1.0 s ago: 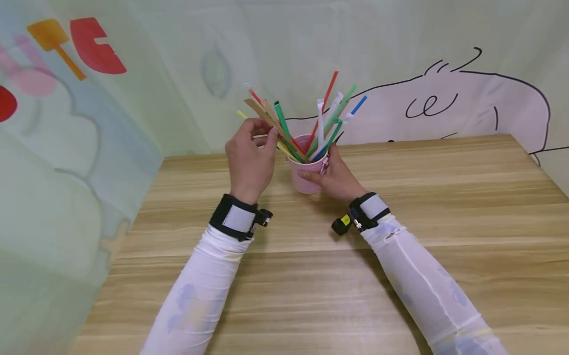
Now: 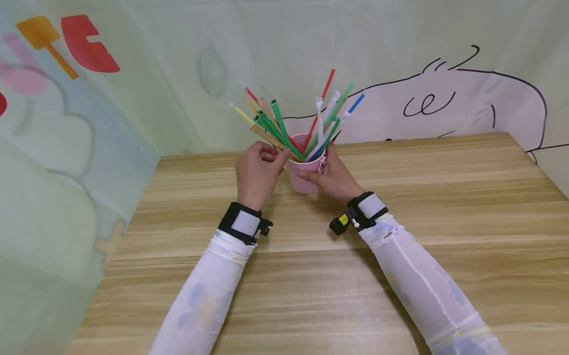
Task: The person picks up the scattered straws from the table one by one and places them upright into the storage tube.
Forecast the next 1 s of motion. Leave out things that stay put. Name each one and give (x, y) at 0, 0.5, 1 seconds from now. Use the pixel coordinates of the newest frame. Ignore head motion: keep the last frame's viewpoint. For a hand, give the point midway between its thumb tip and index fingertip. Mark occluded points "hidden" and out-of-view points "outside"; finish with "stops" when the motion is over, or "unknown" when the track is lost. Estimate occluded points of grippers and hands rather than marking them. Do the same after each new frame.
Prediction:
left hand: (273, 153) (277, 154) (290, 156)

